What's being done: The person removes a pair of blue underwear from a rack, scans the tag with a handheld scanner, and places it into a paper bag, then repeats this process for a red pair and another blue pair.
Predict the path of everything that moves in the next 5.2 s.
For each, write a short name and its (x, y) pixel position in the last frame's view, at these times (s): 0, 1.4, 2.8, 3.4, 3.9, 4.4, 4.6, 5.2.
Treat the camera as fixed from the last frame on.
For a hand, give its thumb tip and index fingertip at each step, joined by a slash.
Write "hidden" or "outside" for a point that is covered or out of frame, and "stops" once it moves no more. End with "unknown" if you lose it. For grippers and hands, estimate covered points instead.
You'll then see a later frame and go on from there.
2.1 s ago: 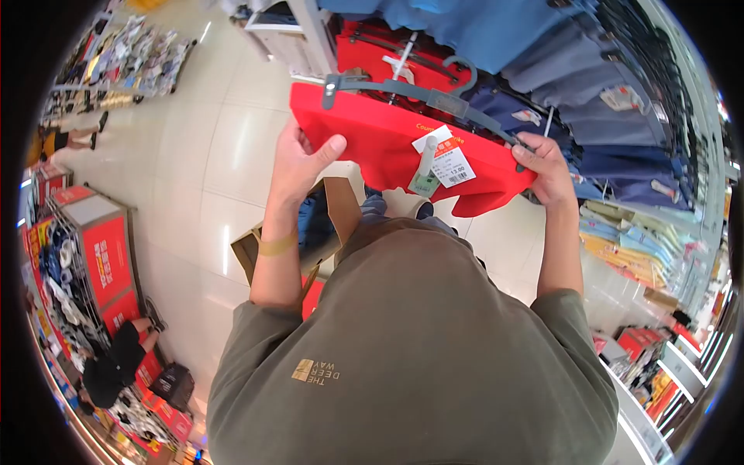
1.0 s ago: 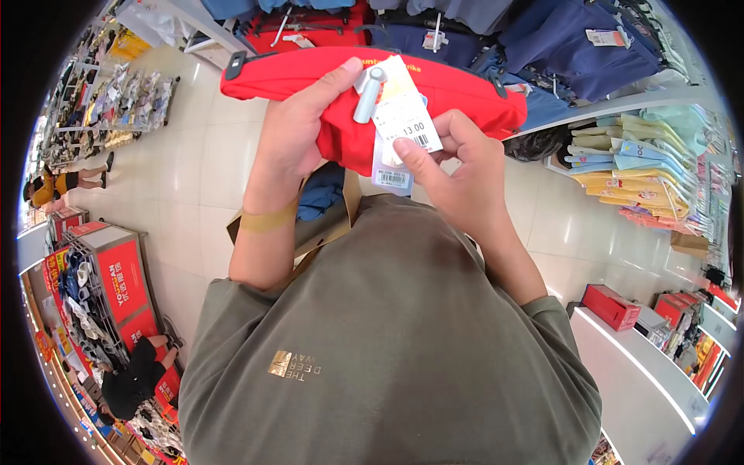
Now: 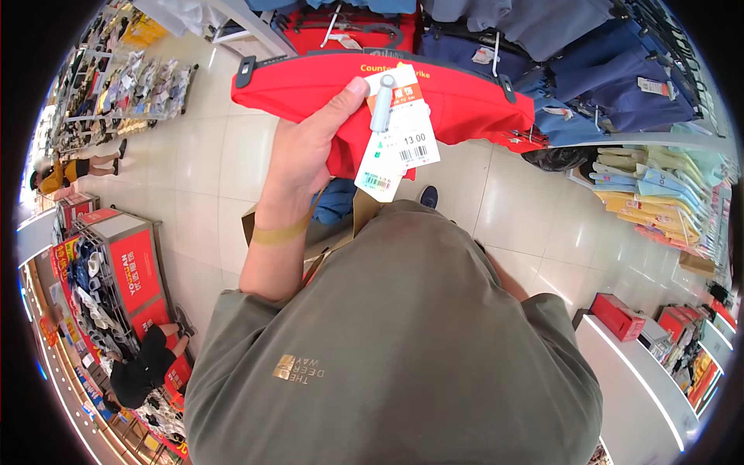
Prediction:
red underwear: (378, 107) (348, 108) (336, 111) (337, 112) (337, 115) stops
black clip hanger: (381, 53) (334, 53) (319, 59) (320, 61) stops
black handheld barcode scanner: hidden (555, 82) (421, 185) (422, 185) (456, 170) (455, 218) (458, 212) hidden
brown paper bag: (320, 221) (312, 229) (303, 234) (304, 235) (305, 237) (306, 243) (308, 243) (312, 250)
left hand: (356, 85)/(363, 70) (316, 86)/(325, 75) (311, 94)/(318, 80) (312, 95)/(318, 80) (311, 99)/(317, 83) (311, 103)/(317, 87) stops
right hand: (456, 245)/(467, 252) (545, 124)/(535, 108) (418, 235)/(427, 204) (419, 237)/(427, 204) (444, 215)/(456, 191) (462, 223)/(460, 226) (469, 243)/(467, 247) (492, 307)/(481, 300)

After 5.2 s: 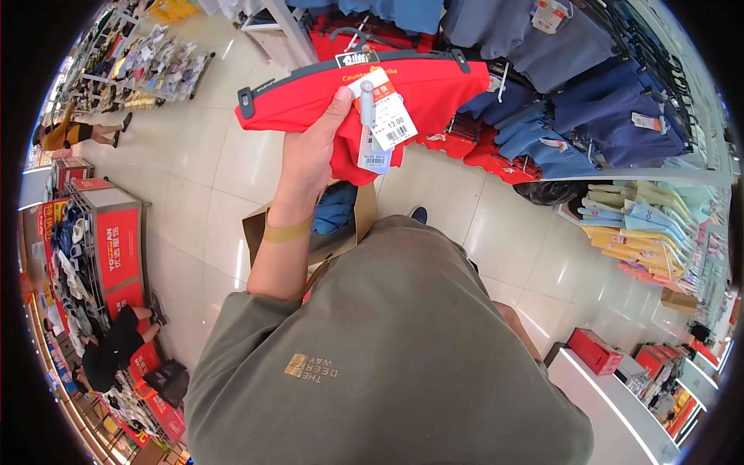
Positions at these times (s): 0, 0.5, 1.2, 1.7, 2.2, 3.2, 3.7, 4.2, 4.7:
red underwear: (365, 109) (376, 119) (380, 170) (396, 195) (435, 177) (425, 194) (401, 176) (395, 172) (398, 168)
black clip hanger: (357, 58) (368, 67) (388, 173) (394, 163) (429, 197) (416, 134) (464, 6) (468, 54) (497, 108)
brown paper bag: (317, 227) (332, 241) (295, 249) (275, 239) (281, 224) (280, 223) (275, 219) (272, 213) (273, 211)
left hand: (345, 91)/(347, 79) (353, 98)/(355, 85) (438, 195)/(440, 166) (411, 180)/(420, 167) (423, 188)/(427, 185) (428, 159)/(437, 163) (424, 162)/(431, 173) (420, 156)/(427, 170) (423, 155)/(429, 168)
right hand: (475, 320)/(465, 314) (526, 304)/(521, 308) (393, 154)/(393, 116) (394, 143)/(398, 135) (314, 207)/(317, 186) (482, 185)/(479, 185) (501, 154)/(490, 157) (498, 152)/(496, 162) (505, 148)/(508, 167)

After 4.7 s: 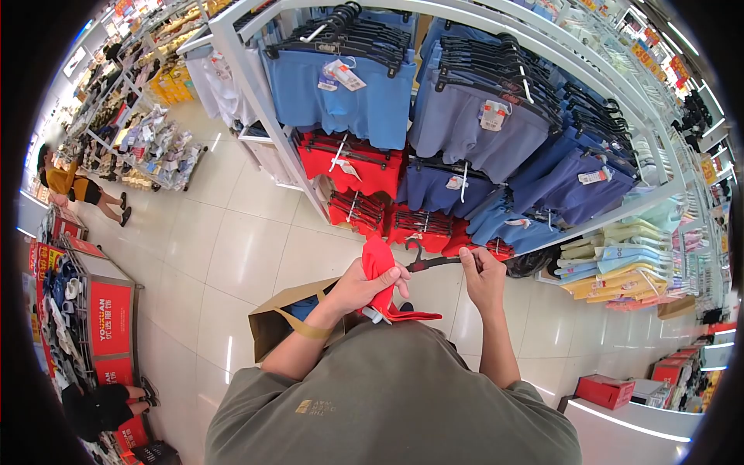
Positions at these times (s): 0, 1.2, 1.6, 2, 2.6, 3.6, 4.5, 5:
red underwear: (381, 280) (302, 295) (305, 290) (316, 286) (322, 268) (343, 284) (295, 246) (425, 215)
black clip hanger: (425, 263) (327, 167) (322, 174) (319, 168) (319, 168) (318, 170) (317, 152) hidden
brown paper bag: (288, 316) (229, 343) (221, 332) (224, 322) (243, 319) (253, 326) (229, 302) (280, 272)
left hand: (399, 269)/(405, 277) (277, 266)/(290, 270) (278, 260)/(291, 265) (291, 255)/(305, 263) (306, 238)/(320, 246) (333, 278)/(328, 270) (276, 224)/(279, 225) (343, 182)/(344, 180)
right hand: (463, 249)/(469, 263) (375, 174)/(374, 174) (386, 197)/(386, 198) (382, 258)/(382, 260) (354, 293)/(343, 273) (357, 205)/(355, 193) (296, 259)/(293, 216) (390, 247)/(394, 223)

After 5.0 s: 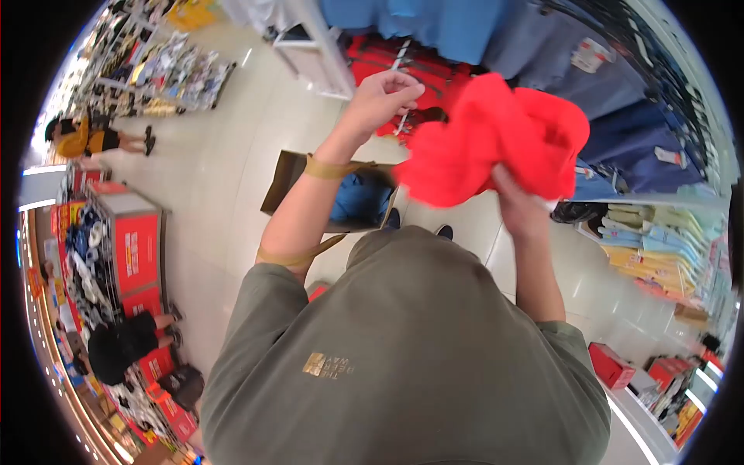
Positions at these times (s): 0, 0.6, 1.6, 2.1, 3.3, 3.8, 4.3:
red underwear: (494, 142) (426, 263) (587, 309) stops
blue underwear: (573, 177) (573, 177) (573, 177) (573, 177) (584, 228) (582, 248) (555, 245)
black clip hanger: hidden hidden hidden hidden (672, 250) (681, 276) (652, 269)
brown paper bag: (331, 195) (461, 256) (627, 281) (630, 212) (632, 312) (617, 327) (597, 337)
left hand: (420, 92)/(418, 89) (551, 186)/(547, 176) (658, 214)/(644, 221) (647, 169)/(637, 174) (659, 266)/(655, 236) (655, 273)/(651, 263) (642, 277)/(641, 263)
right hand: (478, 180)/(484, 151) (429, 247)/(422, 233) (569, 264)/(564, 263) (623, 207)/(629, 198) (675, 259)/(670, 259) (687, 277)/(692, 268) (661, 279)/(657, 271)

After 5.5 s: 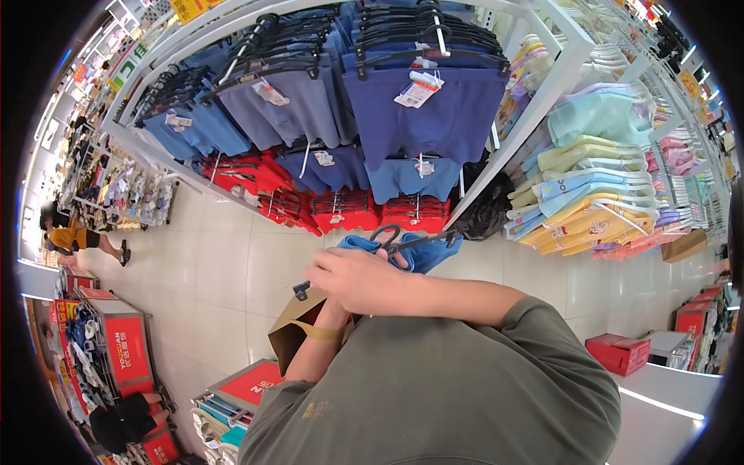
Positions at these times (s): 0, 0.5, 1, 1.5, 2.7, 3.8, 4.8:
blue underwear: (401, 253) (368, 266) (381, 268) (387, 275) (367, 253) (354, 255) (324, 274)
black clip hanger: (386, 248) (348, 241) (316, 260) (331, 209) hidden (415, 175) (415, 175)
brown paper bag: (302, 329) (298, 330) (303, 326) (306, 322) (329, 330) (256, 322) (245, 332)
left hand: (371, 252)/(374, 240) (336, 236)/(358, 241) (400, 276)/(399, 243) (406, 283)/(395, 264) (334, 225)/(357, 223) (316, 267)/(323, 254) (283, 273)/(302, 259)
right hand: (328, 289)/(317, 279) (426, 252)/(427, 245) (396, 255)/(398, 249) (420, 225)/(422, 220) (385, 239)/(373, 224) (327, 212)/(334, 207) (297, 299)/(311, 302)

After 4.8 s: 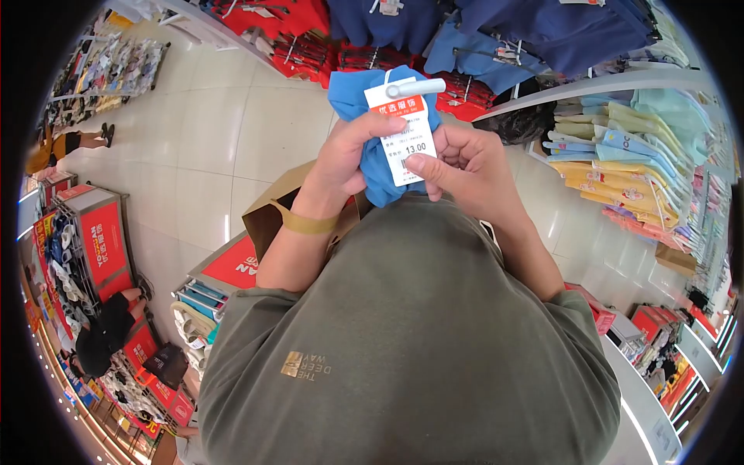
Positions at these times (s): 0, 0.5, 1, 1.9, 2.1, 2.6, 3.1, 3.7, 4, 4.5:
black handheld barcode scanner: hidden hidden hidden (554, 122) (552, 90) (498, 104) (494, 103) (487, 170) (475, 193) hidden
blue underwear: (381, 134) (504, 123) (546, 104) (442, 47) (422, 45) (415, 40) (422, 44) (449, 40) (469, 49) (473, 75)
brown paper bag: (291, 212) (413, 198) (479, 156) (381, 134) (362, 136) (349, 132) (355, 129) (386, 122) (398, 118) (385, 112)
left hand: (389, 116)/(416, 102) (489, 92)/(516, 93) (556, 84)/(557, 82) (440, 16)/(453, 18) (424, 17)/(435, 16) (427, 27)/(432, 23) (438, 32)/(442, 27) (436, 30)/(447, 24) (459, 40)/(467, 32) (512, 81)/(508, 67)
right hand: (411, 161)/(424, 170) (521, 152)/(515, 164) (483, 201)/(491, 202) (544, 136)/(545, 140) (537, 122)/(537, 105) (495, 140)/(499, 118) (494, 139)/(497, 118) (477, 175)/(484, 179) (475, 191)/(479, 194) (494, 99)/(477, 70)

